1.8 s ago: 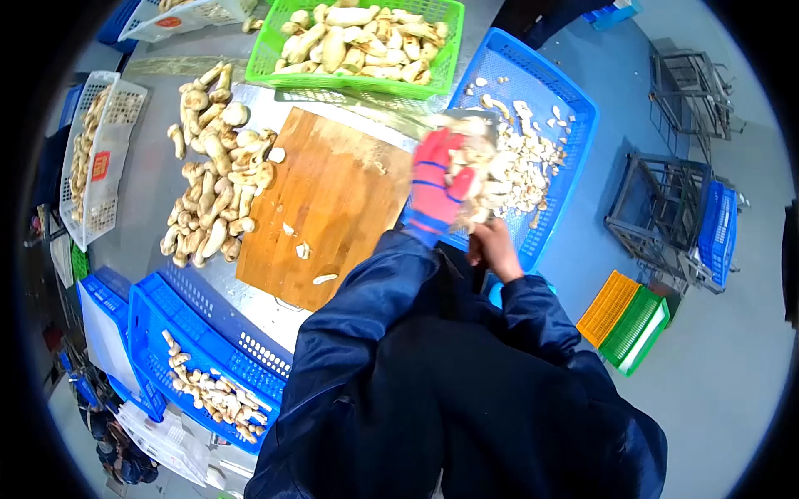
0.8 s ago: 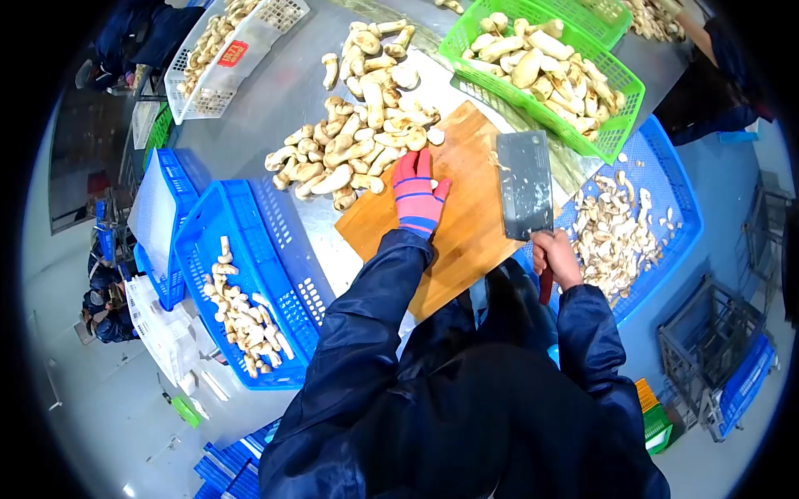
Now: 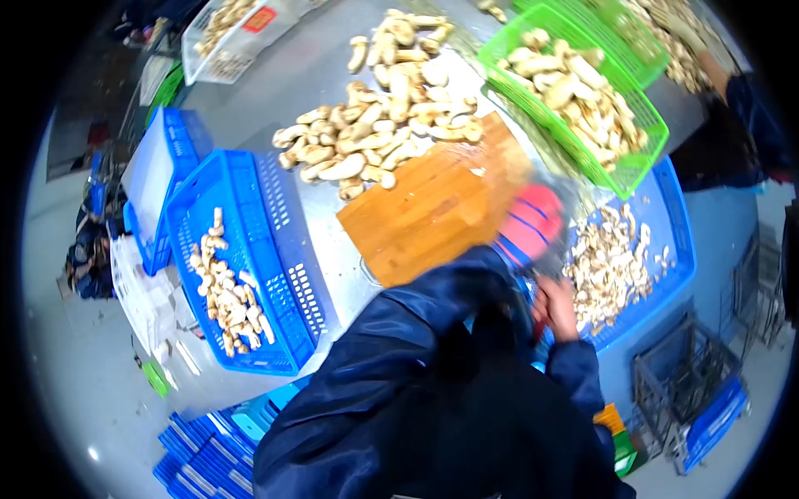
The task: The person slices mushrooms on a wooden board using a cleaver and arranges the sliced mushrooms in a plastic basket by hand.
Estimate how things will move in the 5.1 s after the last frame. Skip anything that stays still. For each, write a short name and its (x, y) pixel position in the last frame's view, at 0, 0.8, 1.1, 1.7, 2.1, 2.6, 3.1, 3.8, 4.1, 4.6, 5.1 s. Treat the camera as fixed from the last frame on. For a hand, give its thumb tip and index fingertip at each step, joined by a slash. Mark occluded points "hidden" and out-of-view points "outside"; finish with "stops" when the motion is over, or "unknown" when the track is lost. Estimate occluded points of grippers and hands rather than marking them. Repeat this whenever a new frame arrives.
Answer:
steel cleaver: (557, 218) (595, 262) (523, 229) (502, 224) (440, 261) (436, 241) (543, 222) (445, 254) (433, 246) (414, 258) (418, 264)
white mushroom: hidden (318, 167) (352, 189) (438, 225) (439, 231) (437, 231) hidden hidden hidden hidden hidden
slender beige mushroom: hidden hidden hidden (374, 178) (374, 178) (374, 178) (374, 178) (350, 223) (392, 273) (409, 251) (403, 247)
left hand: (558, 219)/(557, 211) (348, 174)/(344, 156) (331, 189)/(349, 170) (427, 239)/(427, 220) (417, 252)/(414, 247) (406, 249)/(398, 238) (567, 161)/(527, 119) (345, 238)/(341, 218) (388, 276)/(389, 260) (405, 250)/(392, 245) (409, 245)/(397, 243)
right hand: (541, 275)/(544, 290) (578, 324)/(577, 342) (538, 288)/(542, 309) (526, 272)/(529, 271) (488, 303)/(491, 298) (478, 283)/(484, 280) (541, 259)/(543, 264) (489, 296)/(495, 294) (470, 281)/(480, 286) (455, 300)/(463, 295) (458, 306)/(464, 301)

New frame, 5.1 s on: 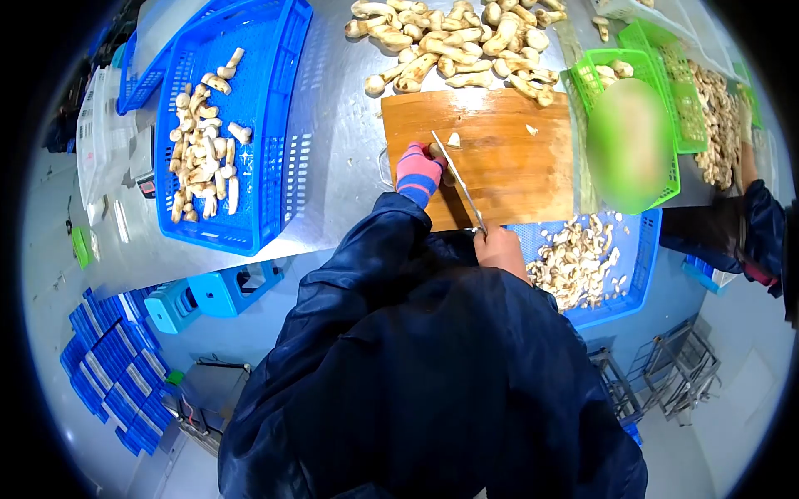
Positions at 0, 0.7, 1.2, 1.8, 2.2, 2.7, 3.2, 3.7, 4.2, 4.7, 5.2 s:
steel cleaver: (457, 177) (484, 147) (482, 145) (457, 156) (454, 154) (442, 172) (432, 144) (434, 158) (473, 136) (471, 137) (461, 151)
slender beige mushroom: (438, 158) hidden hidden hidden hidden hidden (433, 176) (430, 177) (372, 188) hidden hidden
thick beige mushroom: (416, 71) (416, 71) (420, 71) (421, 158) (418, 156) (422, 147) (421, 148) (419, 149) (390, 153) hidden hidden
small round-capped mushroom: (381, 81) (381, 81) (381, 81) (381, 81) (381, 81) (381, 81) (381, 81) (381, 81) (381, 81) (381, 81) (429, 146)
left hand: (443, 159)/(428, 153) (429, 108)/(414, 92) (421, 91)/(406, 79) (417, 179)/(411, 149) (424, 176)/(410, 162) (428, 160)/(417, 154) (428, 157)/(416, 156) (427, 158)/(417, 157) (381, 149)/(379, 138) (354, 90)/(332, 74) (427, 163)/(418, 139)
right hand: (481, 231)/(484, 230) (495, 194)/(497, 194) (495, 195)/(497, 196) (481, 204)/(489, 209) (474, 204)/(478, 209) (475, 225)/(481, 224) (460, 195)/(465, 197) (458, 209)/(463, 212) (486, 185)/(488, 189) (484, 185)/(487, 187) (486, 204)/(490, 209)

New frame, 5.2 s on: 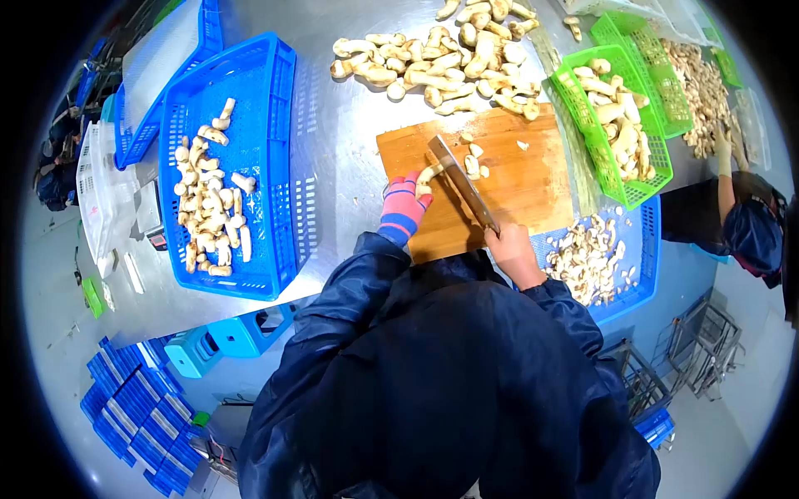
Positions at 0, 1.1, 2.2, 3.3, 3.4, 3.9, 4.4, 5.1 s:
steel cleaver: (459, 180) (453, 187) (466, 169) (474, 191) (481, 188) (444, 190) (446, 186) (456, 200)
small round-capped mushroom: (428, 176) (434, 182) (432, 192) (388, 228) (399, 243) hidden hidden hidden
long beige mushroom: (457, 106) (457, 106) (457, 106) (409, 180) (417, 197) (416, 201) (438, 197) (433, 187)
left hand: (429, 194)/(417, 171) (450, 195)/(432, 188) (435, 183)/(409, 174) (394, 190)/(391, 183) (405, 207)/(398, 199) (415, 216)/(404, 201) (443, 204)/(431, 200) (440, 199)/(427, 199)
right hand: (490, 227)/(494, 231) (487, 232)/(491, 235) (487, 213)/(491, 217) (500, 242)/(505, 249) (504, 233)/(510, 240) (480, 229)/(485, 232) (478, 225)/(481, 227) (485, 245)/(490, 249)

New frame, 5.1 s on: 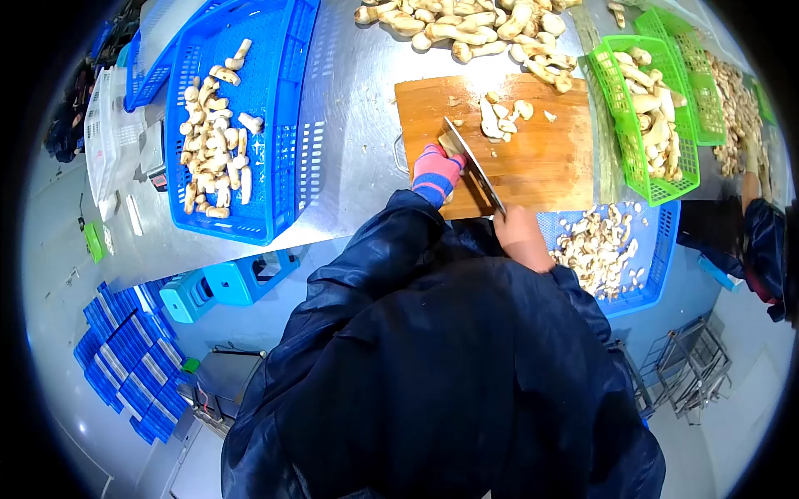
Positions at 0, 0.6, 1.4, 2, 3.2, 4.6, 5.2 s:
steel cleaver: (472, 160) (502, 139) (495, 142) (470, 144) (457, 146) (451, 160) (489, 134)
long beige mushroom: (449, 146) (310, 136) hidden hidden hidden hidden hidden
stubby beige mushroom: hidden hidden (368, 10) (428, 134) (444, 159) (446, 163) hidden
left hand: (455, 158)/(441, 156) (327, 144)/(305, 135) (406, 36)/(402, 24) (426, 145)/(416, 133) (449, 163)/(435, 154) (448, 161)/(440, 150) (215, 147)/(249, 103)
right hand: (497, 212)/(502, 217) (514, 187)/(521, 189) (510, 192)/(514, 190) (491, 194)/(500, 198) (481, 194)/(486, 196) (488, 209)/(491, 211) (507, 186)/(512, 188)

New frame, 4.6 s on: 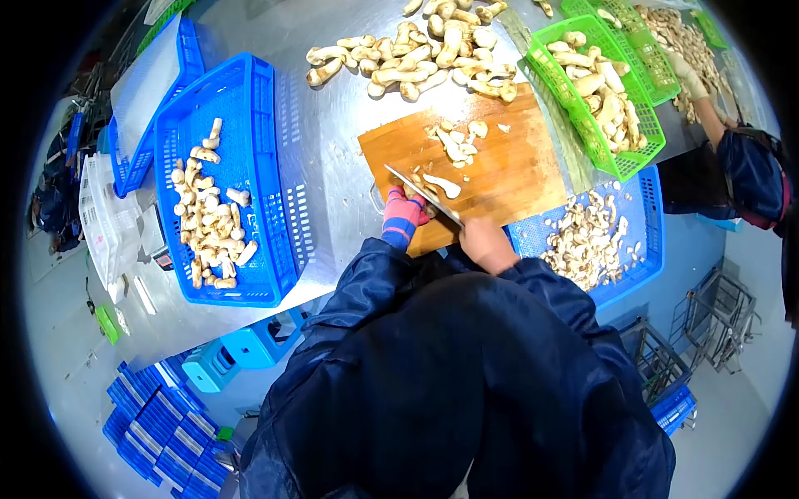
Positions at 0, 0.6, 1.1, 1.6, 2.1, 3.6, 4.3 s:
steel cleaver: (422, 195) (451, 162) (451, 164) (444, 185) (434, 164) (418, 177) (441, 172)
brown-tipped mushroom: (323, 72) (323, 72) (335, 81) (409, 178) (413, 186) (413, 183) hidden
left hand: (420, 196)/(411, 187) (211, 226)/(233, 182) (332, 91)/(329, 85) (398, 194)/(399, 173) (407, 183)/(409, 180) (429, 193)/(413, 186) (321, 71)/(320, 48)
right hand: (466, 231)/(469, 232) (478, 205)/(484, 205) (477, 208)/(480, 205) (482, 225)/(488, 228) (465, 208)/(470, 208) (458, 214)/(464, 211) (474, 214)/(475, 210)

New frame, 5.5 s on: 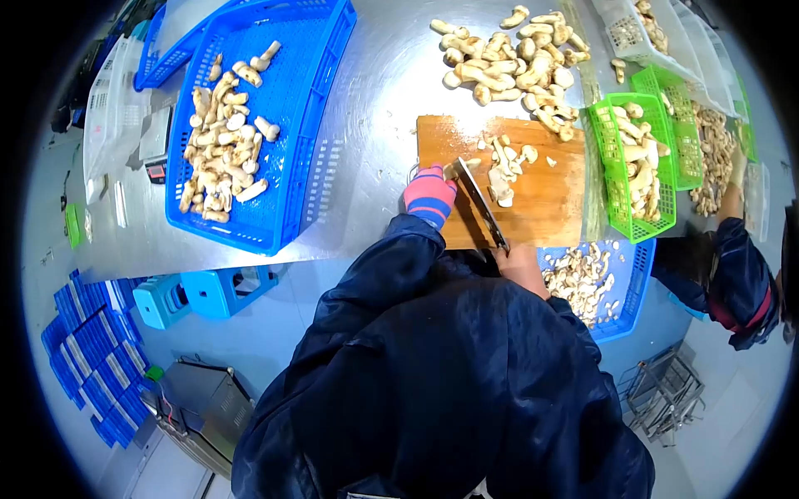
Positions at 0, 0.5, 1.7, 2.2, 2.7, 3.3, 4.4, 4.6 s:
steel cleaver: (478, 200) (475, 178) (466, 183) (459, 171) (530, 179) (558, 204) (510, 187) (496, 194)
curved pale mushroom: (447, 172) (442, 189) (448, 180) (449, 186) (512, 163) (599, 138) hidden hidden
left hand: (450, 180)/(438, 171) (442, 191)/(445, 177) (452, 188)/(437, 183) (449, 189)/(440, 182) (359, 134)/(385, 125) (602, 153)/(595, 135) (453, 194)/(447, 180) (451, 198)/(444, 186)
right hand: (502, 248)/(501, 246) (495, 226)/(496, 227) (491, 234)/(494, 235) (482, 215)/(486, 216) (525, 231)/(523, 238) (545, 238)/(543, 241) (521, 232)/(526, 235) (519, 243)/(522, 248)

